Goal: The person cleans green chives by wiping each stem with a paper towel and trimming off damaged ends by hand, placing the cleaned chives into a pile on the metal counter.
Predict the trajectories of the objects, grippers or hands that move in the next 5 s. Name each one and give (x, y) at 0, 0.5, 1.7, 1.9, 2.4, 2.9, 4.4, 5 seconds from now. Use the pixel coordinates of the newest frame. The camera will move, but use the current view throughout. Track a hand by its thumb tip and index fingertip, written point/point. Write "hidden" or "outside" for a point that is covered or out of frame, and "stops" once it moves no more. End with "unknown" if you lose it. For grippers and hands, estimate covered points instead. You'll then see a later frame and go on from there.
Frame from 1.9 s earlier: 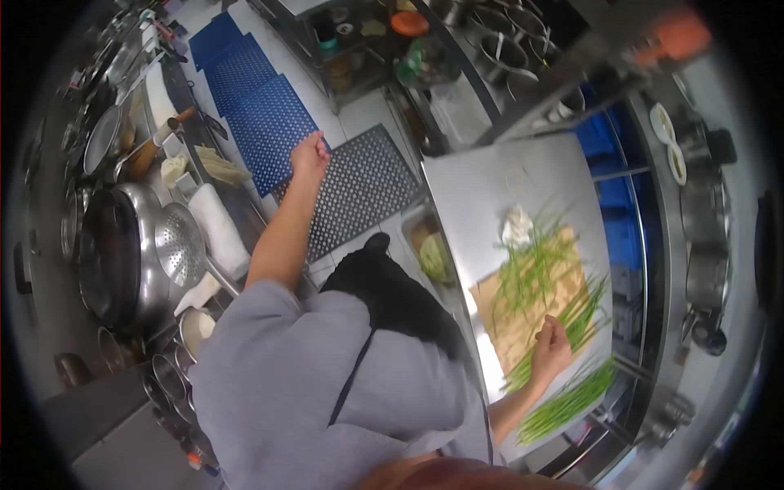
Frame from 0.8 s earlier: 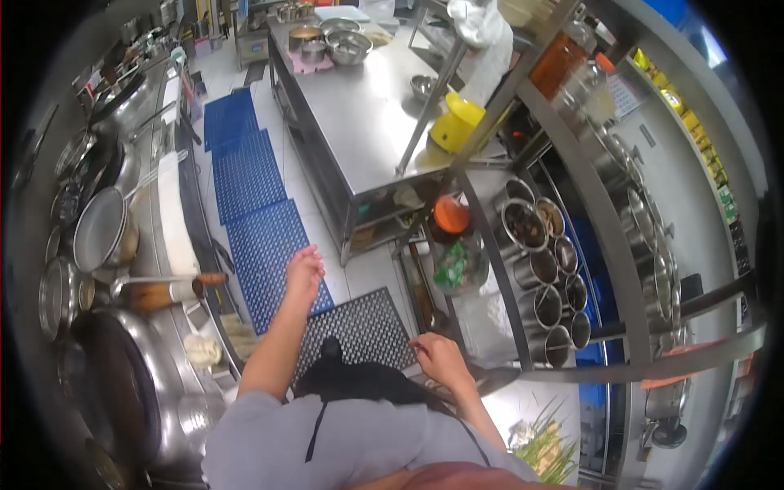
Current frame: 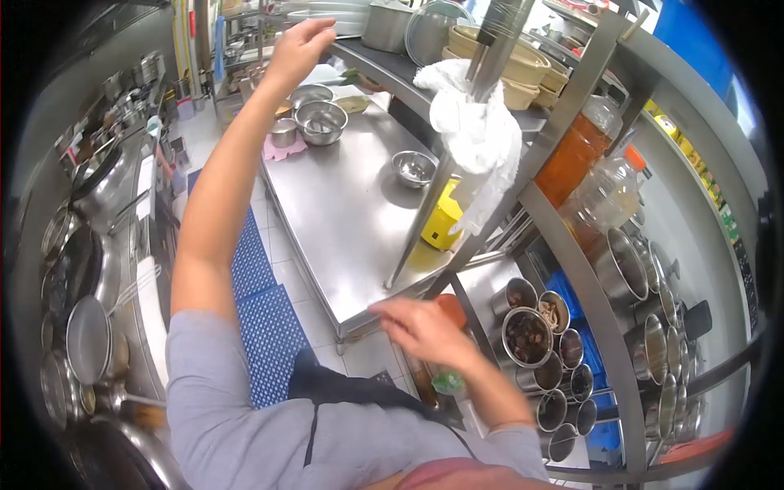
white paper towel: hidden outside outside outside (288, 91) (462, 478) outside outside
left hand: (332, 33)/(334, 23) (358, 46)/(358, 30) (348, 51)/(350, 34) (350, 49)/(349, 31) (307, 124)/(347, 116) (455, 467)/(484, 447) outside outside
right hand: (390, 322)/(381, 311) outside outside outside (324, 108)/(317, 71) outside/(491, 482) outside outside

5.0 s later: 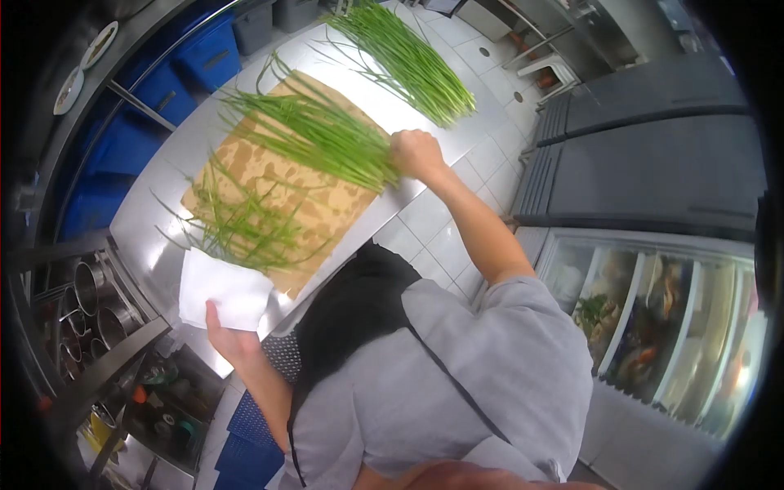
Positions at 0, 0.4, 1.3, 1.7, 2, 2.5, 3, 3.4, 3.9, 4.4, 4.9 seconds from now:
white paper towel: (224, 292) (262, 261) (339, 194) (355, 185) (351, 198) (366, 216) (344, 231) (238, 254) (263, 272) (348, 202) (351, 206)
green chive stem: hidden (353, 112) (354, 98) (317, 147) (316, 166) (302, 182) (325, 111) (300, 112) (302, 158) (316, 153) (314, 164)
left hand: (208, 300)/(216, 281) (248, 273)/(247, 257) (326, 174)/(318, 176) (347, 160)/(337, 159) (327, 181)/(324, 180) (348, 187)/(347, 191) (319, 204)/(318, 212) (212, 223)/(212, 232) (241, 243)/(233, 255) (327, 175)/(321, 177) (332, 183)/(322, 177)
right hand: (399, 151)/(398, 152) (388, 151)/(383, 152) (385, 126)/(378, 124) (370, 161)/(365, 160) (357, 152)/(357, 153) (369, 188)/(370, 184) (354, 143)/(343, 135) (359, 154)/(347, 147) (354, 159)/(348, 160) (357, 161)/(353, 162) (355, 152)/(355, 159)

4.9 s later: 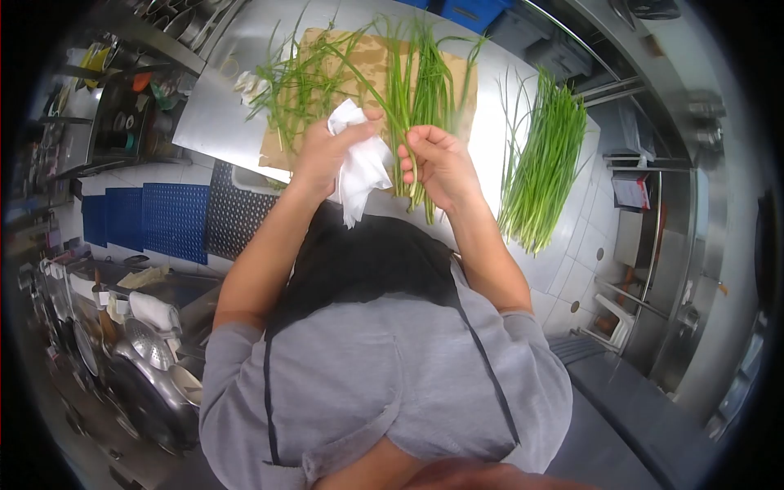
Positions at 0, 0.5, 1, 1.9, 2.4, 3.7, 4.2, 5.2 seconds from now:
white paper towel: (359, 159) (343, 132) (273, 99) (335, 112) (345, 113) (363, 113) (361, 111) (360, 107)
green chive stem: (380, 100) (391, 111) (465, 96) (350, 85) (338, 94) (329, 77) (324, 85) (331, 93)
left hand: (371, 127)/(375, 118) (359, 99)/(357, 97) (292, 56)/(271, 67) (309, 137)/(337, 98) (330, 127)/(346, 116) (366, 117)/(357, 103) (364, 117)/(354, 102) (354, 100)/(350, 90)
right hand: (413, 133)/(407, 138) (430, 141)/(424, 143) (457, 136)/(452, 137) (368, 122)/(367, 128) (369, 132)/(367, 132) (385, 129)/(385, 130) (391, 123)/(387, 125) (397, 146)/(401, 141)

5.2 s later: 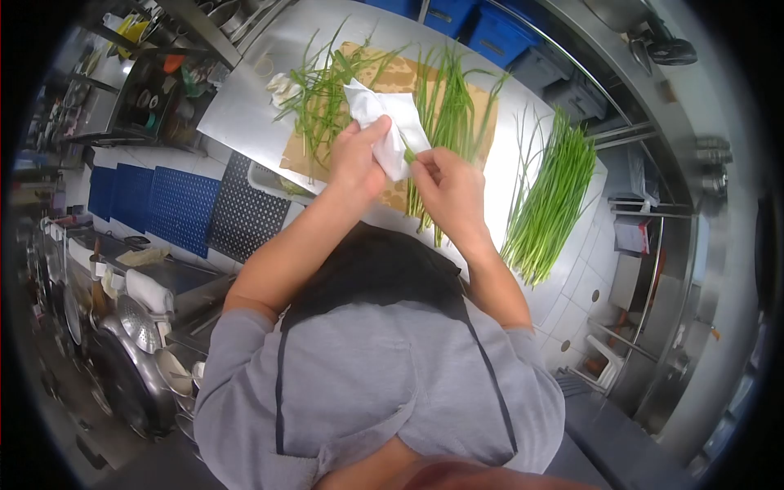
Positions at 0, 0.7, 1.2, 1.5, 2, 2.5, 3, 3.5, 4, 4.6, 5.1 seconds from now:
white paper towel: (388, 125) (355, 70) (273, 58) (320, 65) (356, 106) (330, 130) (344, 134) (347, 140) (358, 155) (380, 154) (376, 153)
green chive stem: (365, 108) (422, 122) (597, 181) (661, 208) (580, 212) hidden hidden hidden hidden hidden hidden
green chive stem: hidden hidden hidden hidden hidden (477, 159) (483, 157) (492, 152) (413, 108) (390, 113) (379, 126)
left hand: (385, 118)/(382, 107) (344, 60)/(339, 52) (268, 55)/(277, 49) (316, 57)/(323, 52) (336, 100)/(359, 91) (314, 127)/(332, 112) (331, 130)/(343, 114) (334, 134)/(348, 122) (351, 147)/(356, 131) (387, 145)/(380, 133) (387, 147)/(377, 133)
right hand: (420, 166)/(423, 162) (514, 200)/(514, 196) (626, 211)/(625, 209) (667, 194)/(667, 189) (561, 250)/(563, 250) (461, 217)/(466, 217) (475, 211)/(476, 204) (488, 186)/(483, 185) (439, 153)/(435, 155) (413, 161)/(409, 164) (412, 164)/(410, 168)

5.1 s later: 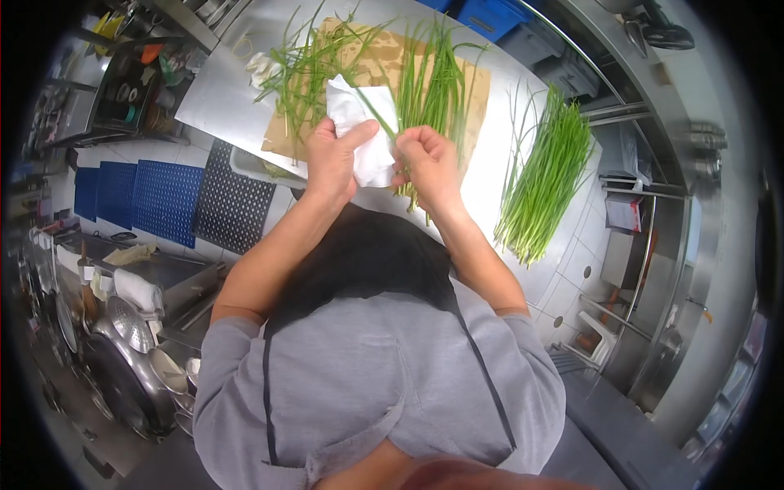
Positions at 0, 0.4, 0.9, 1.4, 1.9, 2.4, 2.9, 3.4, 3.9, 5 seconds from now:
white paper towel: (363, 130) (365, 136) (361, 135) (298, 132) (385, 105) (261, 56) (289, 93) (324, 92) (343, 114) (334, 92)
green chive stem: (365, 102) (376, 96) (388, 94) (456, 63) (388, 54) (396, 85) outside (332, 55) (332, 87) (326, 96)
left hand: (374, 123)/(364, 108) (375, 130)/(364, 117) (374, 126)/(363, 111) (292, 124)/(288, 109) (378, 95)/(383, 78) (232, 47)/(254, 24) (257, 94)/(285, 71) (296, 97)/(338, 74) (328, 116)/(348, 110) (328, 83)/(327, 72)
right hand: (401, 140)/(399, 145) (405, 134)/(403, 136) (408, 132)/(407, 134) (465, 91)/(462, 91) (434, 102)/(437, 101) (488, 120)/(488, 118) (490, 41)/(489, 39) (370, 86)/(370, 81) (367, 117)/(369, 113) (407, 146)/(408, 141)

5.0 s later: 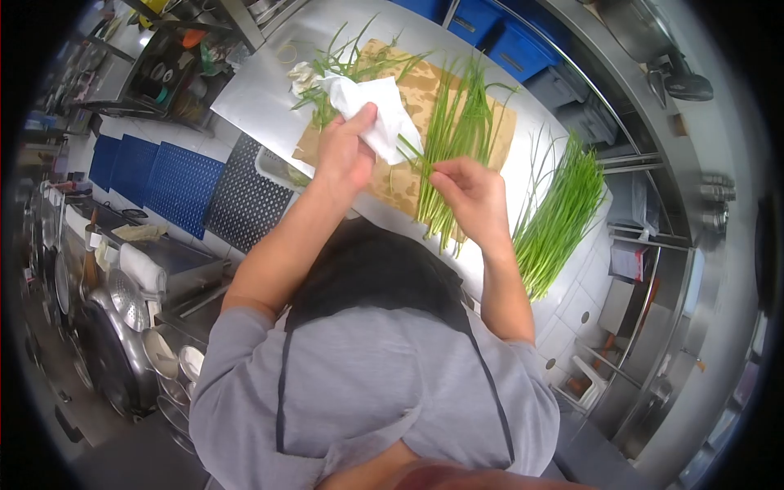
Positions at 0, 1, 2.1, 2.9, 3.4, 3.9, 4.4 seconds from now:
white paper towel: (375, 115) (287, 63) (338, 109) (366, 135) (349, 144) (311, 154) (337, 94)
green chive stem: (365, 118) (540, 153) (586, 208) hidden hidden hidden hidden
green chive stem: hidden hidden hidden (505, 153) (433, 114) (391, 94) (379, 127)
left hand: (370, 106)/(370, 95) (285, 62)/(296, 57) (328, 102)/(341, 91) (361, 133)/(366, 114) (343, 142)/(346, 119) (288, 157)/(310, 137) (337, 93)/(345, 79)
right hand: (436, 178)/(437, 173) (595, 209)/(594, 206) (564, 245)/(565, 245) (500, 205)/(502, 208) (442, 155)/(441, 157) (402, 145)/(403, 149) (422, 177)/(422, 177)

